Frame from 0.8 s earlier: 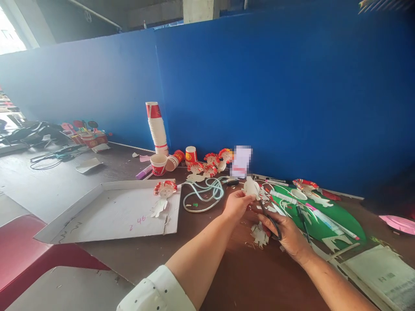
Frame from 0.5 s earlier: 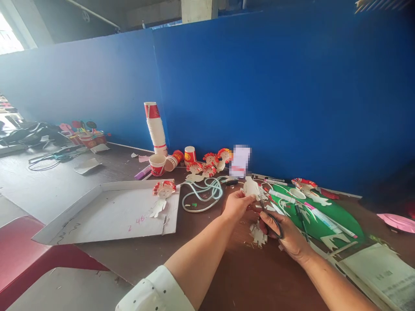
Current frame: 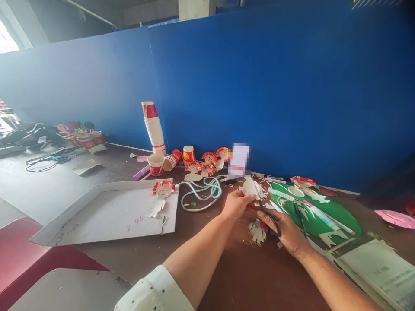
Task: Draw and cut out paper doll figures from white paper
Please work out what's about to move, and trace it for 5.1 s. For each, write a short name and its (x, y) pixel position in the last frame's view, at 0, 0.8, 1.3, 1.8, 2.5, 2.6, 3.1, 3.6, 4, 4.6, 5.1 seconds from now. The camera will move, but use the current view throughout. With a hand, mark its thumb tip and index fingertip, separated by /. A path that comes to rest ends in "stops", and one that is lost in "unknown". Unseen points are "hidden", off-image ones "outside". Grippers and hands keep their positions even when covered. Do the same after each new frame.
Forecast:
black-handled scissors: (268, 216) (267, 215) (268, 215) (269, 216) (269, 215) (269, 215) (270, 214) (270, 213) (269, 213) (274, 207) (288, 202)
white paper doll cutout: (251, 188) (250, 189) (249, 189) (249, 190) (251, 193) (251, 193) (253, 195) (255, 195) (255, 196) (250, 193) (258, 199)
right hand: (258, 212)/(251, 211) (257, 213)/(251, 213) (257, 212)/(261, 224) (258, 212)/(263, 227) (258, 212)/(254, 216) (258, 212)/(256, 220) (259, 212)/(267, 227) (260, 212)/(267, 226) (259, 212)/(267, 226) (264, 206)/(261, 204) (274, 202)/(274, 190)

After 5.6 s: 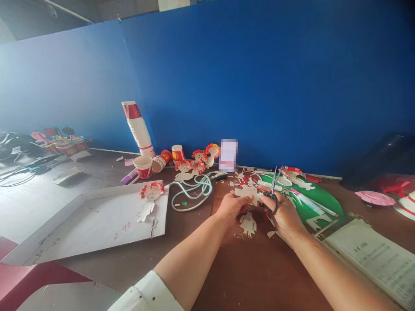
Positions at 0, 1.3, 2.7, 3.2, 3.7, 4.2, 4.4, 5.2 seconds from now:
black-handled scissors: (272, 194) (256, 201) (256, 202) (255, 200) (251, 200) (248, 204) (246, 201) (248, 201)
white paper doll cutout: (248, 193) (233, 189) (230, 186) (226, 179) (227, 177) (230, 176) stops
left hand: (255, 196)/(250, 195) (244, 190)/(240, 190) (240, 188)/(235, 189) (236, 184)/(232, 179) stops
right hand: (261, 194)/(259, 186) (248, 202)/(244, 202) (247, 204)/(244, 202) (250, 198)/(243, 201) (245, 200)/(240, 203) (240, 205)/(237, 204) (238, 200)/(234, 199) (240, 200)/(236, 200)

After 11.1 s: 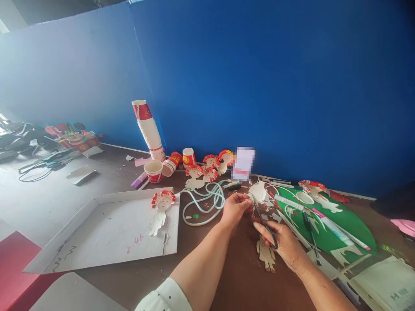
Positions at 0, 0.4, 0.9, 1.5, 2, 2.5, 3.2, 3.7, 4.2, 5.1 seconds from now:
black-handled scissors: (264, 224) (265, 224) (265, 224) (265, 224) (265, 224) (265, 222) (263, 225) (275, 220) (286, 215) (283, 215)
white paper doll cutout: (258, 193) (260, 193) (260, 194) (259, 193) (259, 194) (258, 194) (243, 185) (266, 199) (270, 201) (263, 200)
left hand: (255, 199)/(248, 199) (257, 202)/(250, 201) (257, 202)/(250, 202) (257, 202)/(251, 202) (257, 202)/(251, 202) (257, 202)/(252, 203) (245, 193)/(242, 194) (264, 209)/(259, 208) (267, 217)/(263, 211) (264, 211)/(259, 213)
right hand: (256, 224)/(252, 223) (256, 223)/(252, 224) (257, 223)/(255, 228) (256, 222)/(263, 236) (256, 225)/(263, 236) (255, 224)/(260, 233) (255, 226)/(250, 223) unknown

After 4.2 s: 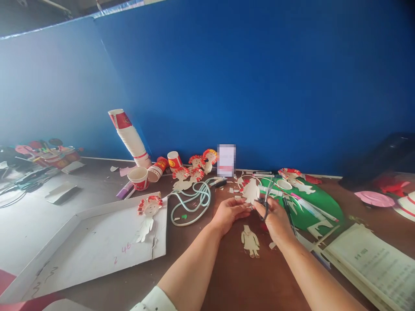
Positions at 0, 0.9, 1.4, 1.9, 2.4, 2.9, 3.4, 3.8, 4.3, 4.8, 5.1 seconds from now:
black-handled scissors: (266, 202) (263, 203) (248, 215) stops
white paper doll cutout: (251, 192) (244, 191) (233, 183) (235, 185) (235, 185) (235, 185) (232, 186) (234, 186) (237, 188) stops
left hand: (248, 206)/(246, 201) (246, 201)/(243, 204) (236, 192)/(235, 195) (239, 193)/(237, 198) (239, 193)/(237, 197) (238, 193)/(237, 198) (236, 192)/(233, 198) (237, 193)/(236, 198) (241, 196)/(237, 201) stops
right hand: (254, 200)/(254, 197) (251, 201)/(253, 195) (239, 216)/(241, 224) (241, 218)/(244, 224) (241, 217)/(239, 215) (241, 217)/(238, 214) (240, 218)/(239, 220) (242, 216)/(244, 223) (241, 214)/(241, 219) (241, 214)/(239, 218) (241, 216)/(239, 216)

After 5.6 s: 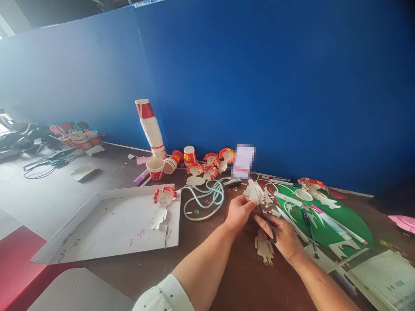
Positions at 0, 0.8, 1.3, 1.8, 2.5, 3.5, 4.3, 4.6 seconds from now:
right hand: (256, 220)/(251, 217) (259, 219)/(263, 231) (258, 220)/(262, 231) (258, 220)/(261, 231) (257, 220)/(262, 232) (259, 218)/(256, 226) (258, 220)/(261, 230) (259, 219)/(260, 228)

